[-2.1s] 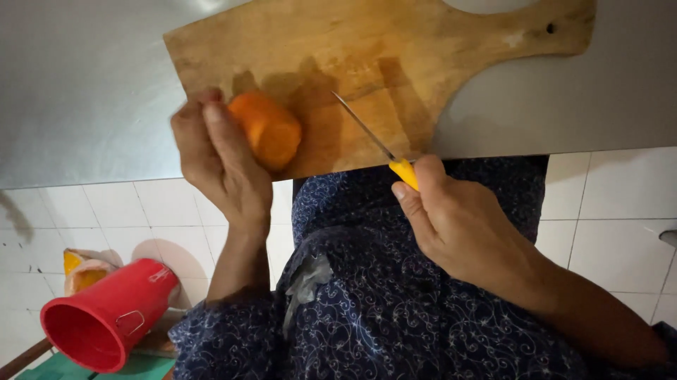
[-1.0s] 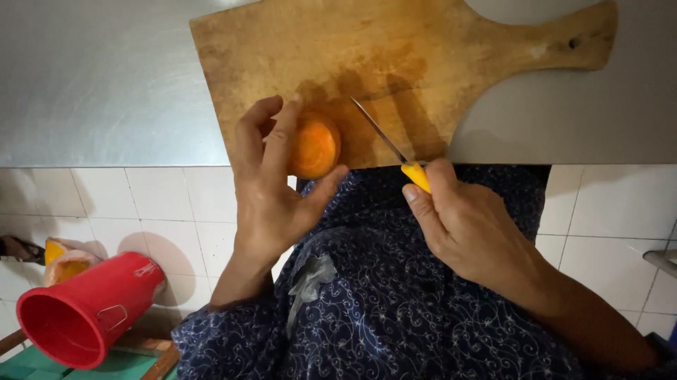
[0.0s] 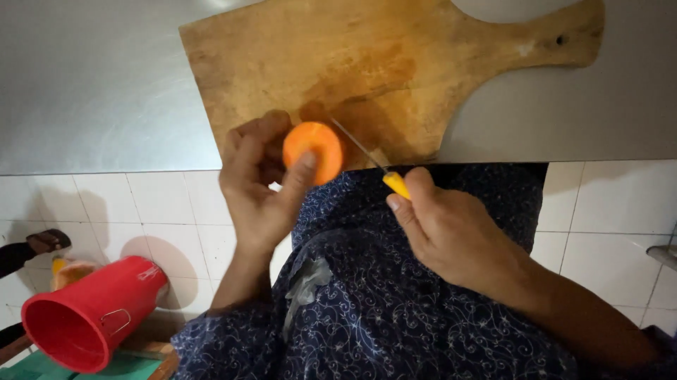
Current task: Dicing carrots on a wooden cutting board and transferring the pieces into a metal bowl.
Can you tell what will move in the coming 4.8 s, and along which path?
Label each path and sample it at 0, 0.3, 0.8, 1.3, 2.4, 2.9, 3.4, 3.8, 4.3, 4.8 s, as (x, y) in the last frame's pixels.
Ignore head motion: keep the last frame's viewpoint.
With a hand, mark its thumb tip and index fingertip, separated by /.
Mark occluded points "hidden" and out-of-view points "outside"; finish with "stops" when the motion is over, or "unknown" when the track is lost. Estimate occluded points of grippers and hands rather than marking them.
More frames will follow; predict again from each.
yellow-handled knife: (383, 171) (379, 168) (377, 187) (377, 187) (381, 185) (382, 161) (388, 193) (388, 195) (379, 165) (400, 163)
peeled carrot chunk: (313, 153) (326, 156) (334, 151) (337, 145) (331, 140) (325, 140) (326, 143) (324, 142) stops
left hand: (307, 151)/(288, 124) (340, 154)/(303, 125) (338, 143)/(312, 126) (337, 143)/(310, 120) (337, 136)/(311, 121) (322, 132)/(306, 122) (328, 136)/(306, 124) (324, 137)/(307, 124) (314, 132)/(304, 120) (314, 136)/(302, 124)
right hand: (391, 204)/(411, 203) (383, 200)/(402, 199) (388, 218)/(414, 219) (387, 217)/(411, 224) (385, 221)/(414, 218) (382, 196)/(405, 195) (388, 235)/(410, 231) (387, 232)/(416, 227) (387, 203)/(405, 202) (397, 203)/(424, 196)

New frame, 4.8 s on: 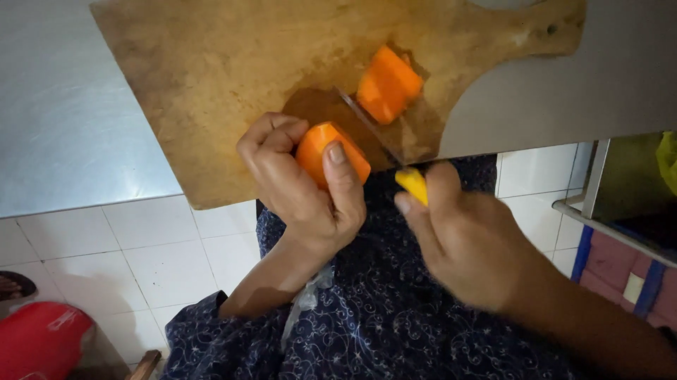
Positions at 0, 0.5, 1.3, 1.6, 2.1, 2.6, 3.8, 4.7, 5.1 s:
yellow-handled knife: (396, 163) (385, 190) (380, 170) (380, 145) (388, 191) (373, 167) (372, 159) (389, 166) (381, 145)
left hand: (328, 148)/(302, 132) (327, 149)/(301, 129) (324, 152)/(305, 131) (323, 155)/(304, 136) (318, 155)/(301, 130) (315, 157)/(303, 131) (313, 155)/(304, 132) (306, 154)/(303, 141) (302, 153)/(296, 131)
right hand: (400, 207)/(424, 195) (390, 230)/(423, 219) (385, 202)/(410, 202) (384, 189)/(404, 182) (392, 229)/(426, 221) (381, 204)/(408, 200) (388, 193)/(407, 195) (391, 199)/(415, 198) (382, 178)/(413, 155)

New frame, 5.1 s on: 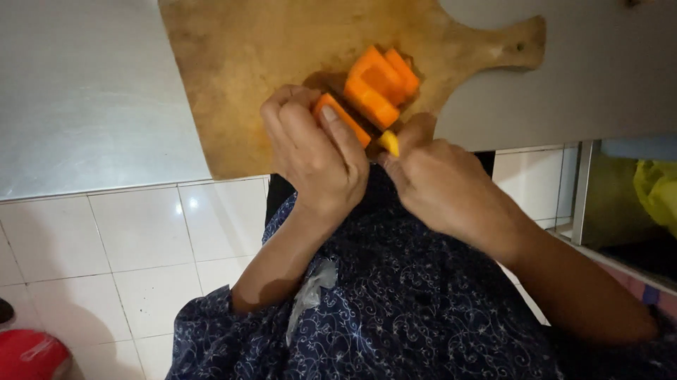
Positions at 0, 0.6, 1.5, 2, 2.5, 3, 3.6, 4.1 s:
yellow-handled knife: (381, 135) (383, 169) (378, 155) (371, 146) (390, 145) (407, 107) (379, 152) (375, 161)
peeled carrot chunk: (341, 119) (342, 130) (346, 128) (341, 128) (353, 140) (354, 113) (352, 104) (351, 100)
left hand: (322, 114)/(315, 103) (327, 123)/(316, 109) (322, 126)/(320, 110) (318, 125)/(321, 116) (328, 130)/(326, 122) (398, 119)/(326, 62) (340, 102)/(320, 90) (337, 100)/(320, 90)
right hand: (383, 162)/(408, 146) (387, 207)/(414, 200) (387, 193)/(408, 186) (388, 186)/(400, 182) (399, 175)/(415, 167) (419, 142)/(424, 131) (391, 188)/(417, 181) (388, 192)/(416, 191)

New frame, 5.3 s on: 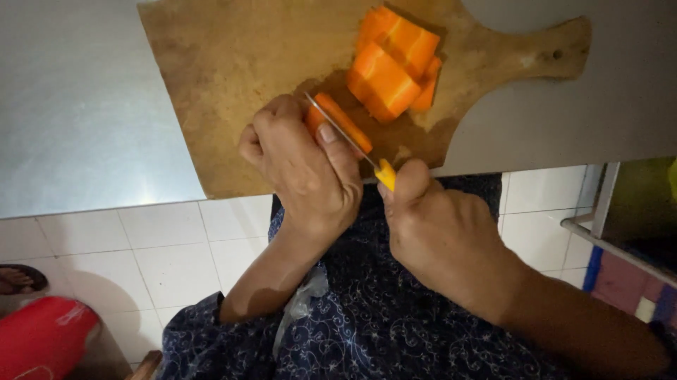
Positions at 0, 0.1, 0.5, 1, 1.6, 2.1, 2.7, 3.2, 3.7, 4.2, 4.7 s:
yellow-handled knife: (372, 164) (381, 167) (388, 159) (380, 146) (392, 156) (391, 159) (394, 158) (378, 143) (392, 160) (390, 162) (378, 155)
peeled carrot chunk: (335, 123) (335, 125) (341, 127) (335, 133) (326, 135) (319, 135) (328, 131) (328, 135) (323, 137) (320, 133) (327, 135)
left hand: (323, 131)/(310, 101) (321, 130)/(312, 104) (321, 132)/(312, 99) (316, 134)/(312, 104) (306, 142)/(305, 120) (304, 140)/(305, 126) (309, 136)/(308, 128) (307, 136)/(309, 112) (299, 141)/(303, 134) (301, 138)/(304, 137) (306, 137)/(304, 126)
right hand: (381, 191)/(411, 197) (389, 198)/(418, 198) (395, 195)/(413, 188) (390, 181)/(410, 173) (396, 201)/(425, 195) (395, 203)/(429, 197) (393, 193)/(424, 185) (381, 180)/(407, 176) (395, 205)/(427, 193) (393, 204)/(428, 191) (383, 191)/(418, 190)

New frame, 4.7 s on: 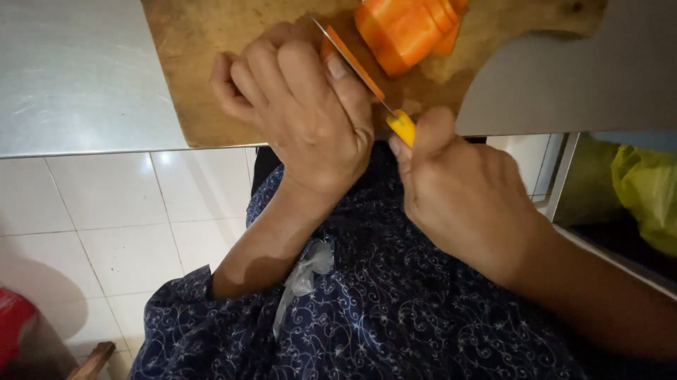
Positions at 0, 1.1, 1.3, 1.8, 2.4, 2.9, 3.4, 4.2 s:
yellow-handled knife: (386, 107) (395, 102) (394, 98) (396, 90) (403, 113) (400, 115) (395, 102) (398, 74)
peeled carrot chunk: (346, 62) (353, 68) (359, 69) (357, 69) (351, 65) (345, 65) (351, 61) (377, 42)
left hand: (326, 58)/(316, 55) (331, 59)/(322, 57) (334, 58)/(325, 52) (338, 57)/(324, 48) (335, 66)/(325, 67) (330, 71)/(319, 72) (333, 60)/(321, 61) (345, 33)/(330, 27)
right hand: (390, 147)/(427, 147) (399, 136)/(426, 137) (393, 132)/(415, 132) (397, 123)/(432, 104) (405, 156)/(433, 153) (405, 160)/(437, 152) (399, 138)/(434, 148) (421, 135)/(431, 117)

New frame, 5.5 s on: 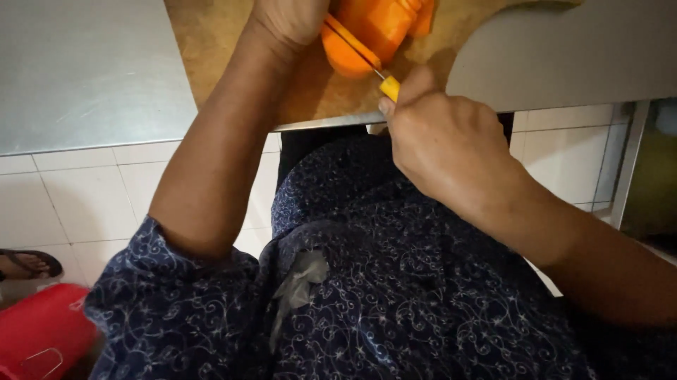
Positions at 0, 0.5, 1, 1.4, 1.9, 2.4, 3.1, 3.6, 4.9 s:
yellow-handled knife: (381, 76) (359, 74) (358, 67) (369, 89) (370, 92) (394, 89) (529, 8) (524, 6) (546, 6)
peeled carrot chunk: (346, 53) (329, 60) (330, 50) (350, 70) (344, 65) (298, 71) (321, 2) outside outside
left hand: (255, 23)/(253, 31) (271, 64)/(269, 63) (317, 31)/(315, 14) (357, 95)/(367, 67) (355, 91)/(357, 63) (320, 103)/(290, 83) (316, 23)/outside (269, 9)/outside (329, 0)/outside
right hand: (384, 104)/(414, 107) (392, 110)/(395, 106) (383, 107)/(388, 93) (378, 116)/(389, 111) (390, 134)/(390, 129) (404, 123)/(408, 126) (521, 32)/(491, 64) (513, 35)/(488, 60) (525, 45)/(507, 66)

